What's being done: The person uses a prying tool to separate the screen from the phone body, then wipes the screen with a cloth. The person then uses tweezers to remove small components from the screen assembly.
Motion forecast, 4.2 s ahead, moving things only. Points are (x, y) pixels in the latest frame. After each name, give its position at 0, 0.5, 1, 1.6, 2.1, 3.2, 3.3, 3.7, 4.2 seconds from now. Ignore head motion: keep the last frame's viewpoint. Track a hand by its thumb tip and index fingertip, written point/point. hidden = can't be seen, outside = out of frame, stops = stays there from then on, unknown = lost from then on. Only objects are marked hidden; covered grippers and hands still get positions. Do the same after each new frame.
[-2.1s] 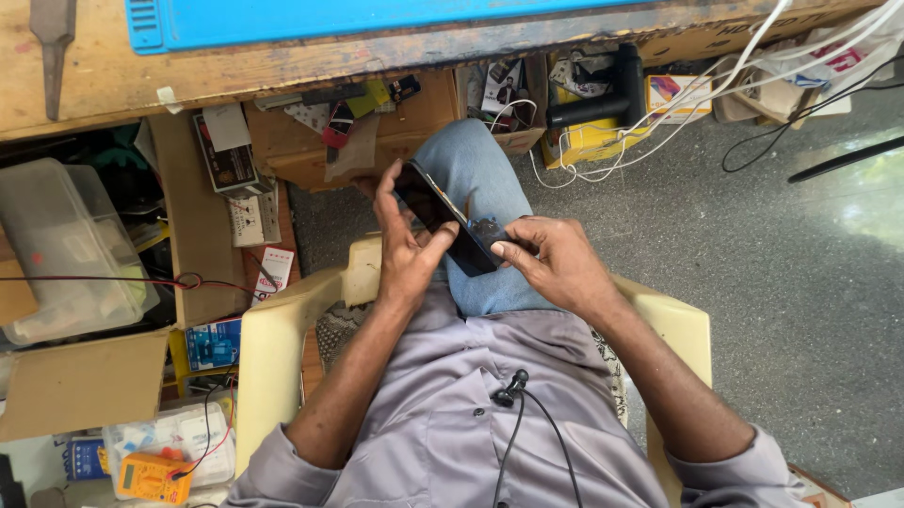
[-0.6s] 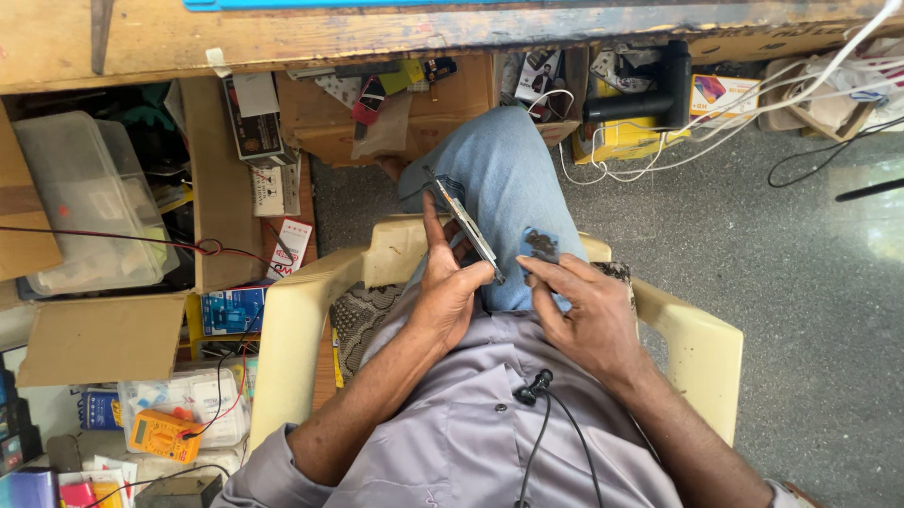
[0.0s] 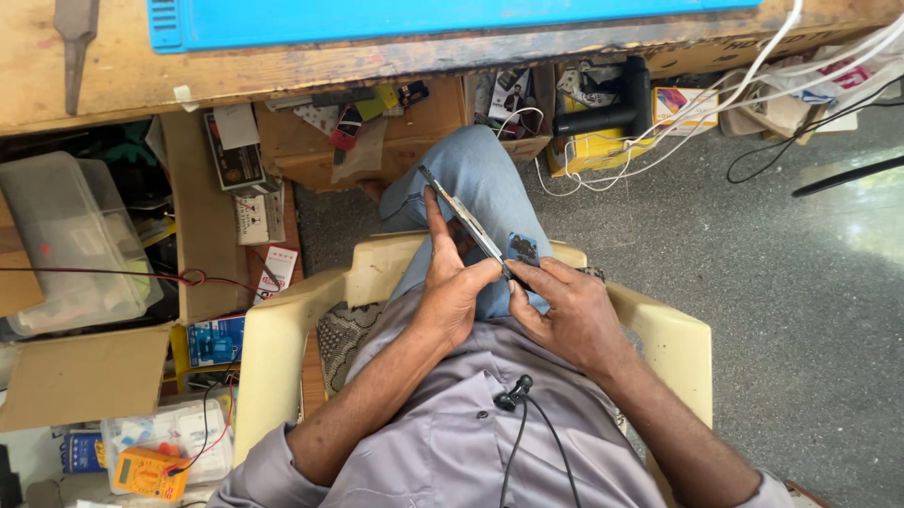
flat dark prying tool: (521, 254) (530, 249) (543, 270) (514, 285) (512, 284) (521, 279) (515, 274) (512, 266) (478, 247)
left hand: (497, 265)/(429, 191) (503, 261)/(436, 183) (508, 265)/(436, 185) (501, 271)/(419, 188) (503, 278)/(421, 190) (490, 223)/(417, 172) (495, 223)/(424, 174) (458, 203)/(436, 184) (420, 198)/(427, 186)
right hand: (513, 290)/(508, 261) (519, 284)/(518, 255) (530, 291)/(568, 245) (511, 289)/(533, 249) (508, 294)/(513, 250) (520, 291)/(528, 283) (516, 286)/(522, 279) (498, 267)/(508, 265) (477, 252)/(490, 250)

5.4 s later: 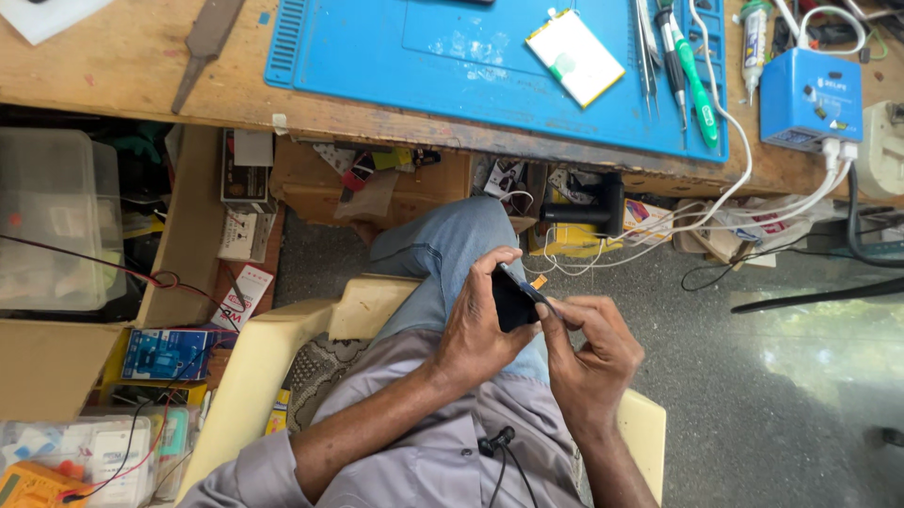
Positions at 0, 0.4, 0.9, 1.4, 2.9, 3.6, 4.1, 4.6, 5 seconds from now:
black phone screen with orange flex cable: (511, 299) (511, 299) (515, 305) (522, 310) (537, 317) (550, 332) (537, 297) stops
grey and black phone frame: (518, 286) (516, 285) (519, 295) (524, 301) (538, 310) (553, 326) (549, 289) stops
flat dark prying tool: (540, 298) (540, 294) (532, 288) (547, 295) (570, 301) (599, 322) (610, 327) (601, 323) (596, 320)
left hand: (538, 322)/(506, 252) (536, 317)/(506, 252) (537, 318)/(512, 261) (545, 332)/(524, 271) (551, 344)/(546, 282) (565, 368)/(567, 301) (567, 331)/(534, 256) (567, 328)/(532, 250) (573, 332)/(535, 250)
right hand: (541, 308)/(549, 303) (538, 303)/(550, 310) (527, 297)/(540, 299) (542, 297)/(555, 296) (560, 296)/(570, 301) (586, 330)/(596, 327) (597, 332)/(603, 323) (592, 326)/(595, 320) (582, 323)/(587, 320)

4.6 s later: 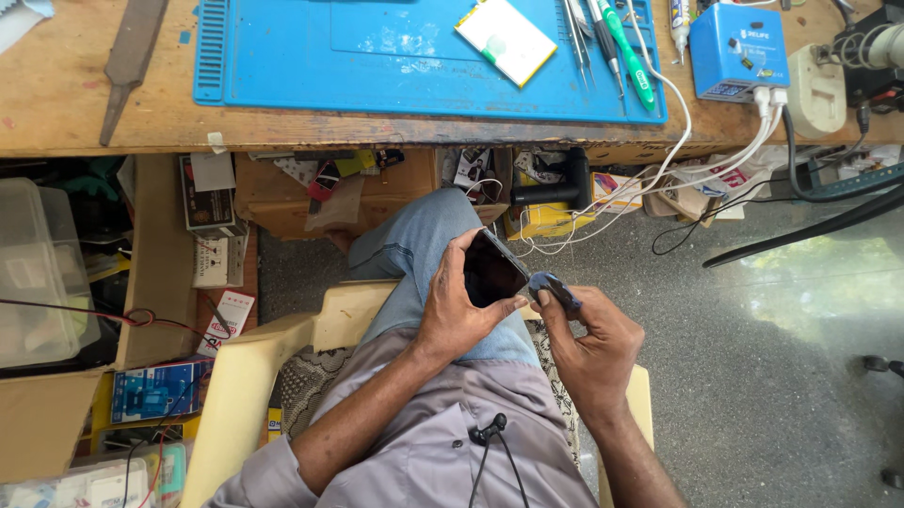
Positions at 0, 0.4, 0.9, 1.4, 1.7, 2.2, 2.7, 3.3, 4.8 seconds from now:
black phone screen with orange flex cable: (490, 270) (493, 273) (478, 267) (479, 268) (488, 271) (511, 290) (519, 304) (487, 284) (489, 283)
grey and black phone frame: (500, 258) (503, 261) (490, 252) (490, 254) (498, 255) (514, 282) (521, 292) (490, 280) (492, 279)
flat dark prying tool: (552, 291) (549, 289) (561, 284) (538, 286) (535, 277) (543, 275) (580, 293) (543, 299) (540, 288)
left hand: (525, 301)/(482, 232) (531, 304)/(484, 231) (505, 297)/(469, 216) (506, 295)/(472, 218) (515, 298)/(477, 222) (532, 322)/(512, 250) (502, 305)/(512, 270) (456, 289)/(478, 271) (455, 291)/(482, 269)
right hand: (545, 295)/(546, 289) (537, 294)/(541, 291) (551, 285)/(548, 274) (529, 288)/(536, 274) (530, 281)/(536, 267) (533, 276)/(541, 274) (564, 295)/(570, 290) (532, 297)/(536, 289) (531, 286)/(532, 279)

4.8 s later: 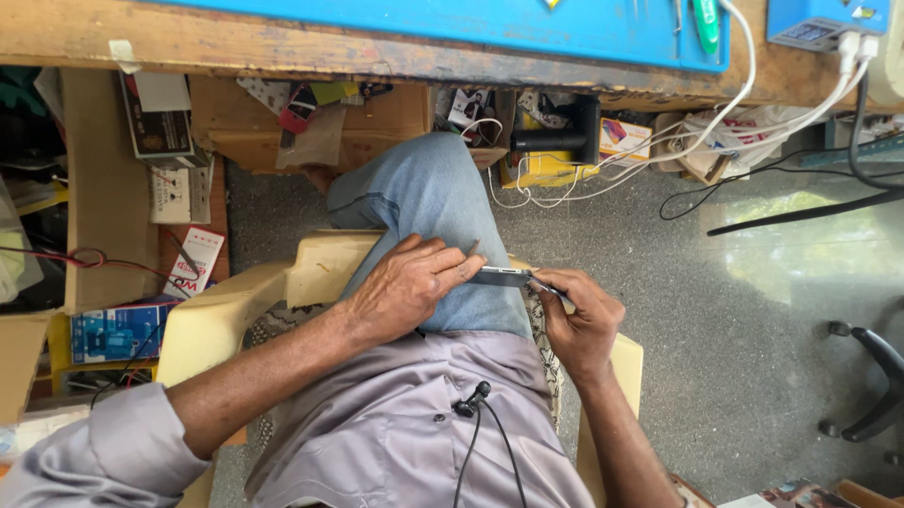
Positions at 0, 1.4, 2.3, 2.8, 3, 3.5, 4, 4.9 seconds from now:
black phone screen with orange flex cable: (487, 277) (507, 269) outside outside outside outside outside outside
grey and black phone frame: (492, 272) (515, 255) outside outside outside outside outside outside
flat dark prying tool: (547, 286) (605, 232) outside outside outside outside outside outside
left hand: (446, 283)/(480, 260) (474, 261)/(510, 230) outside outside unknown
right hand: (536, 282)/(538, 275) (576, 246)/(571, 231) outside outside outside outside outside outside

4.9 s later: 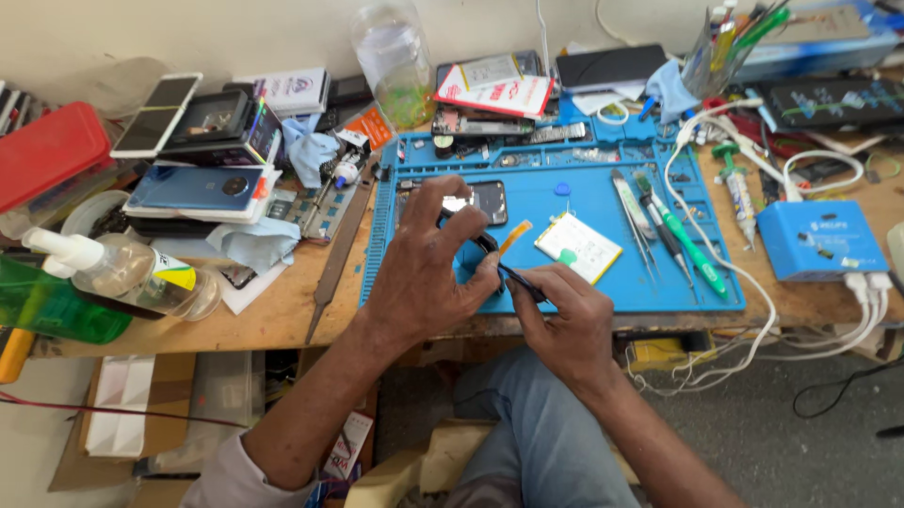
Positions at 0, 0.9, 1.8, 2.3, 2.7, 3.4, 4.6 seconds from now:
black phone screen with orange flex cable: (475, 247) (483, 241) (458, 234) (463, 222) (466, 222) (454, 217) (443, 207)
grey and black phone frame: (480, 244) (490, 241) (466, 234) (472, 222) (479, 222) (476, 215) (487, 205)
flat dark prying tool: (521, 282) (532, 301) hidden hidden hidden hidden hidden
left hand: (487, 259)/(481, 221) (483, 260)/(479, 238) (434, 210)/(427, 197) (466, 233)/(417, 155) (478, 256)/(450, 179) (483, 263)/(436, 172) (451, 223)/(458, 211)
right hand: (514, 281)/(514, 271) (520, 298)/(521, 285) (503, 300)/(518, 207) (496, 290)/(497, 210) (500, 290)/(497, 215) (495, 284)/(501, 207) (513, 273)/(508, 208)

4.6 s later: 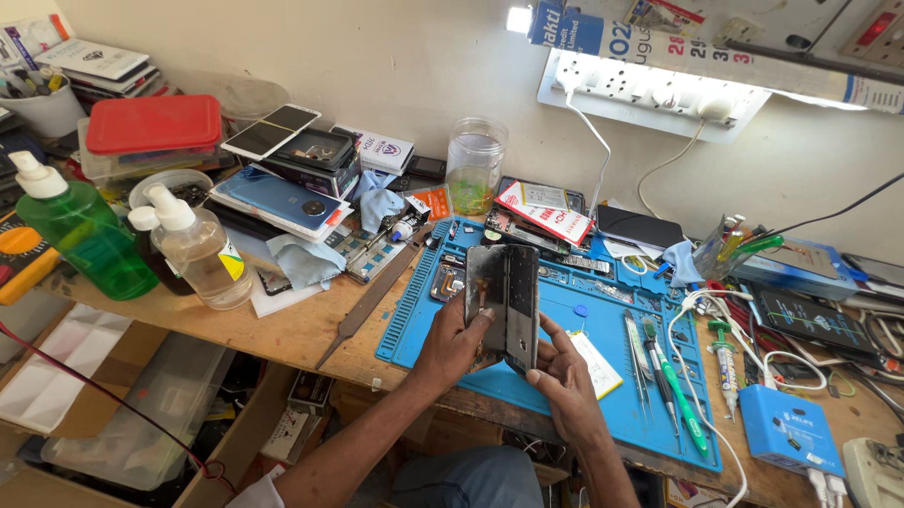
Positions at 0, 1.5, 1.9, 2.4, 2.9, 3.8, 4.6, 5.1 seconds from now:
black phone screen with orange flex cable: (486, 296) (480, 324) (480, 339) (481, 350) (473, 373) (482, 372) (393, 297) (403, 251)
grey and black phone frame: (521, 308) (537, 331) (539, 351) (537, 359) (540, 394) (555, 389) (623, 388) (629, 386)
left hand: (490, 312)/(496, 304) (483, 322)/(493, 310) (490, 329)/(499, 324) (489, 334)/(503, 325) (498, 344)/(505, 339) (502, 343)/(507, 334) (350, 255)/(367, 246) (451, 205)/(485, 195)
right hand: (530, 375)/(535, 317) (542, 363)/(532, 338) (533, 361)/(538, 333) (539, 370)/(538, 334) (536, 368)/(539, 350) (550, 364)/(552, 343) (630, 355)/(632, 342) (645, 368)/(653, 345)

